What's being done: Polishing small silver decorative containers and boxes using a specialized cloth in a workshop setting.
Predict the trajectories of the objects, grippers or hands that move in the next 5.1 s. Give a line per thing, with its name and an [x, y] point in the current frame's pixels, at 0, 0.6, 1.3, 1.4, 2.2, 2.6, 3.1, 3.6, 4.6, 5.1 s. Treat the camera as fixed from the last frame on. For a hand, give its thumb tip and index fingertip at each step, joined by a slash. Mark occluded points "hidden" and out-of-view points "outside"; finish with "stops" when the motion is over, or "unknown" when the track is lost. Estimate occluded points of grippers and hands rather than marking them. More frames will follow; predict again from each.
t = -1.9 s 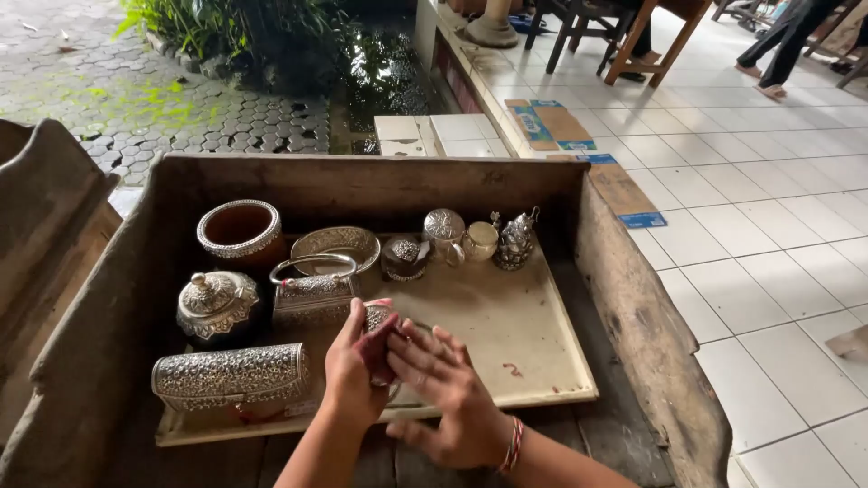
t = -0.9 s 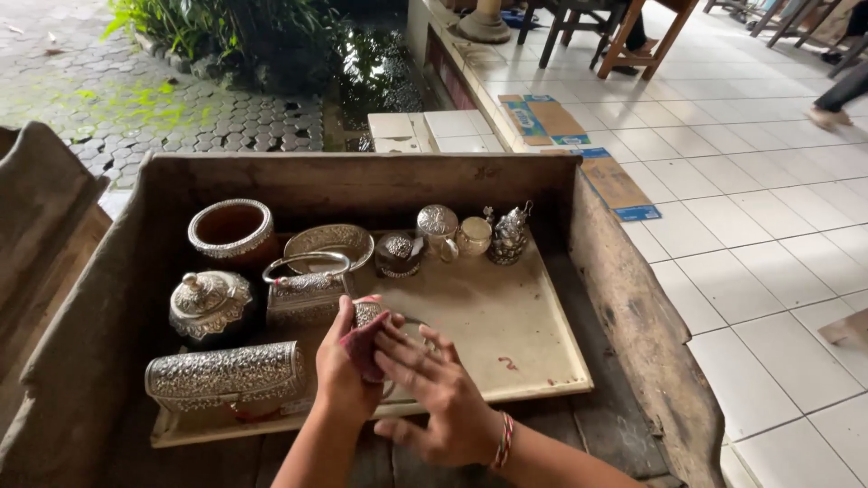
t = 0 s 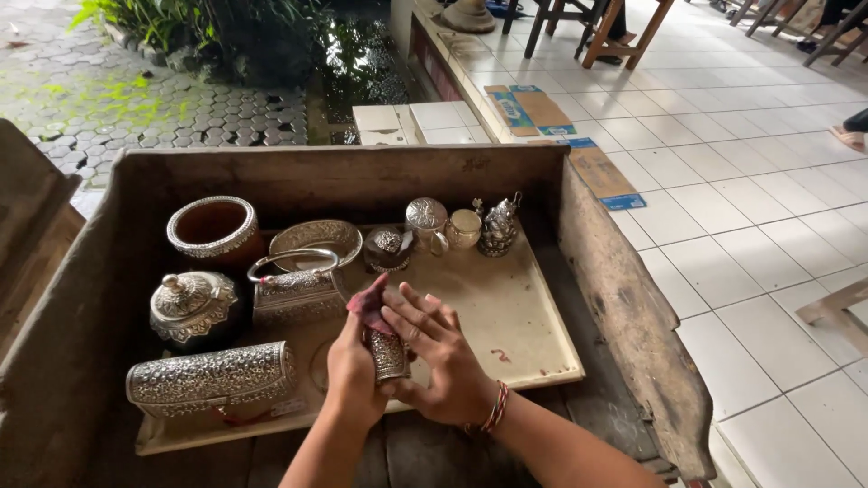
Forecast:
small engraved silver box: [388, 352] [369, 336] [355, 329] [386, 352] [384, 353] [383, 363] [382, 356] [383, 342] [387, 337] [389, 352]
maroon polishing cloth: [370, 304] [363, 337] [356, 338] [372, 303] [372, 306] [357, 329] [365, 328] [364, 351] [366, 350] [379, 310]
left hand: [366, 299]/[383, 279] [339, 293]/[372, 303] [330, 294]/[381, 306] [354, 296]/[382, 299] [358, 296]/[386, 316] [363, 295]/[392, 299] [364, 302]/[396, 302] [367, 299]/[393, 311] stops
right hand: [386, 388]/[384, 309] [378, 409]/[369, 337] [374, 424]/[369, 339] [380, 390]/[382, 310] [380, 387]/[375, 314] [381, 393]/[370, 320] [382, 391]/[370, 315] [384, 421]/[366, 357] [392, 416]/[368, 360] [392, 384]/[383, 311]

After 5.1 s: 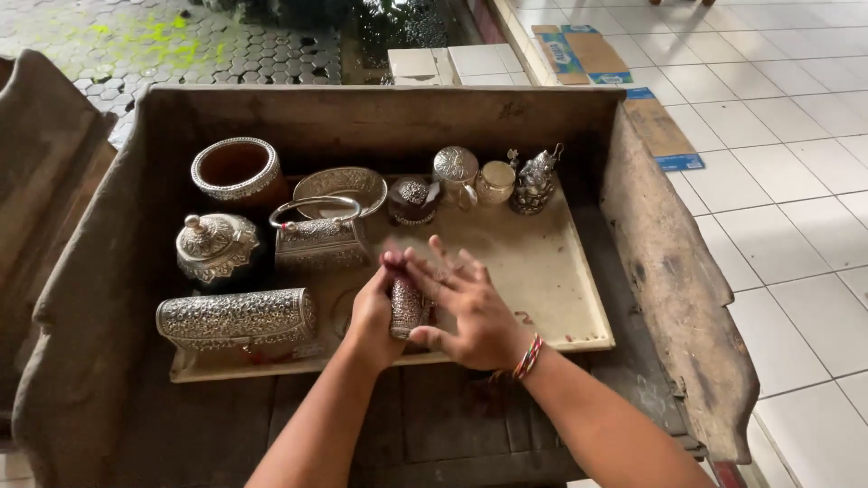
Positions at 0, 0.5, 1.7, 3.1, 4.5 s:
maroon polishing cloth: [397, 264] [381, 273] [382, 268] [380, 270] [404, 258]
right hand: [408, 339]/[401, 265] [396, 355]/[390, 276] [404, 340]/[397, 271] [381, 333]/[388, 270] [379, 351]/[402, 258]

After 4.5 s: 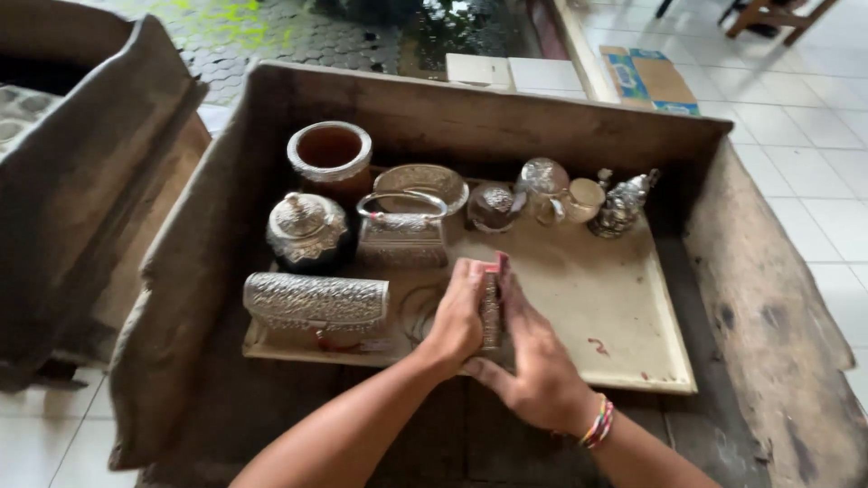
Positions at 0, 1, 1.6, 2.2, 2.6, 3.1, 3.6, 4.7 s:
small engraved silver box: [488, 312] [491, 324] [490, 313] [490, 324] [490, 335] [497, 306] [486, 322] [501, 330]
maroon polishing cloth: [500, 270] [511, 306] [536, 292] [517, 301] [498, 300] [482, 310] [498, 289] [495, 293]
left hand: [475, 266]/[493, 284] [501, 289]/[501, 272] [513, 315]/[478, 261] [515, 290]/[500, 275] [476, 269]/[491, 288] [464, 259]/[492, 286] [472, 253]/[504, 268] [512, 303]/[497, 263]
right hand: [463, 362]/[496, 269] [508, 322]/[510, 307] [544, 298]/[542, 291] [529, 313]/[529, 306] [505, 324]/[503, 304] [478, 365]/[472, 329] [496, 332]/[493, 295] [495, 376]/[516, 264]

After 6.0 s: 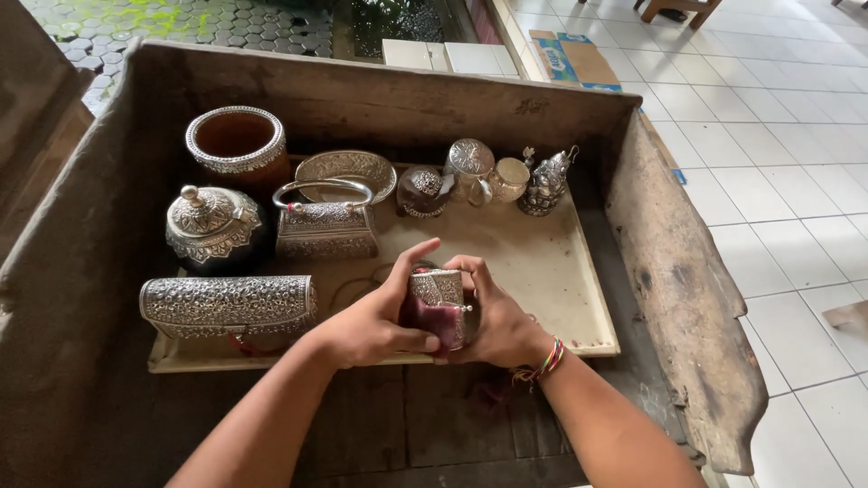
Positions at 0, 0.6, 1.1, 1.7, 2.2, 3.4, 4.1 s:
small engraved silver box: [437, 298] [435, 296] [435, 324] [434, 317] [440, 312] [430, 323] [439, 322]
maroon polishing cloth: [435, 324] [451, 321] [432, 285] [431, 277] [423, 275] [443, 296] [443, 292]
left hand: [443, 358]/[449, 244] [461, 346]/[441, 258] [442, 282]/[430, 277] [424, 265]/[439, 271] [425, 267]/[442, 264] [443, 284]/[442, 264] [436, 280]/[442, 259]

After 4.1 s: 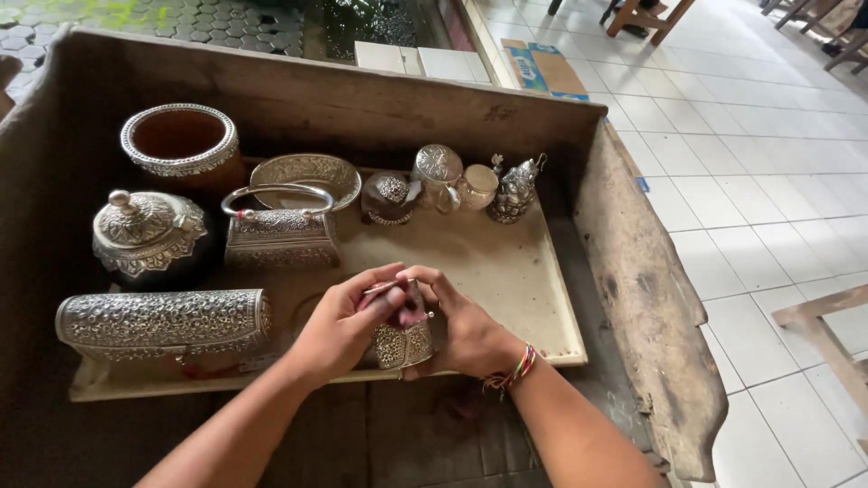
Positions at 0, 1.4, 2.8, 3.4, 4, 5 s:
maroon polishing cloth: [408, 304] [384, 317] [381, 315] [389, 310] [384, 309] [392, 306]
left hand: [401, 292]/[408, 269] [395, 290]/[411, 274] [402, 302]/[413, 284] [419, 336]/[411, 290] [410, 310]/[416, 293] [408, 320]/[398, 294]
right hand: [403, 382]/[401, 279] [403, 388]/[393, 263] [398, 401]/[396, 281] [400, 394]/[399, 294] [405, 393]/[399, 286] [403, 395]/[394, 292]

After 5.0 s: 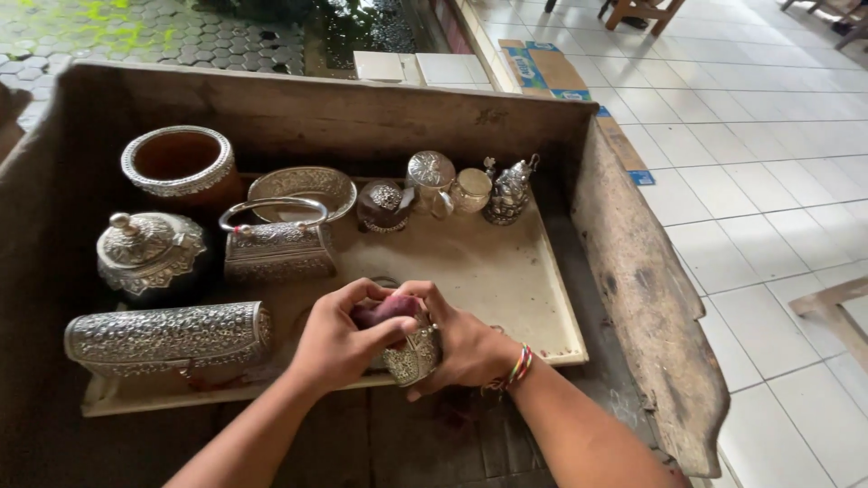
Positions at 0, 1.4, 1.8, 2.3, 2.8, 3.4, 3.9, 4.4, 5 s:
maroon polishing cloth: [388, 313] [381, 315] [381, 308] [390, 309] [389, 309] [378, 295] [381, 300] [397, 312] [391, 300]
left hand: [404, 326]/[394, 301] [399, 331]/[403, 294] [400, 327]/[404, 294] [412, 321]/[404, 293] [417, 323]/[395, 314] [391, 303]/[400, 315] [401, 312]/[404, 309] [416, 329]/[400, 313] [395, 311]/[403, 313]

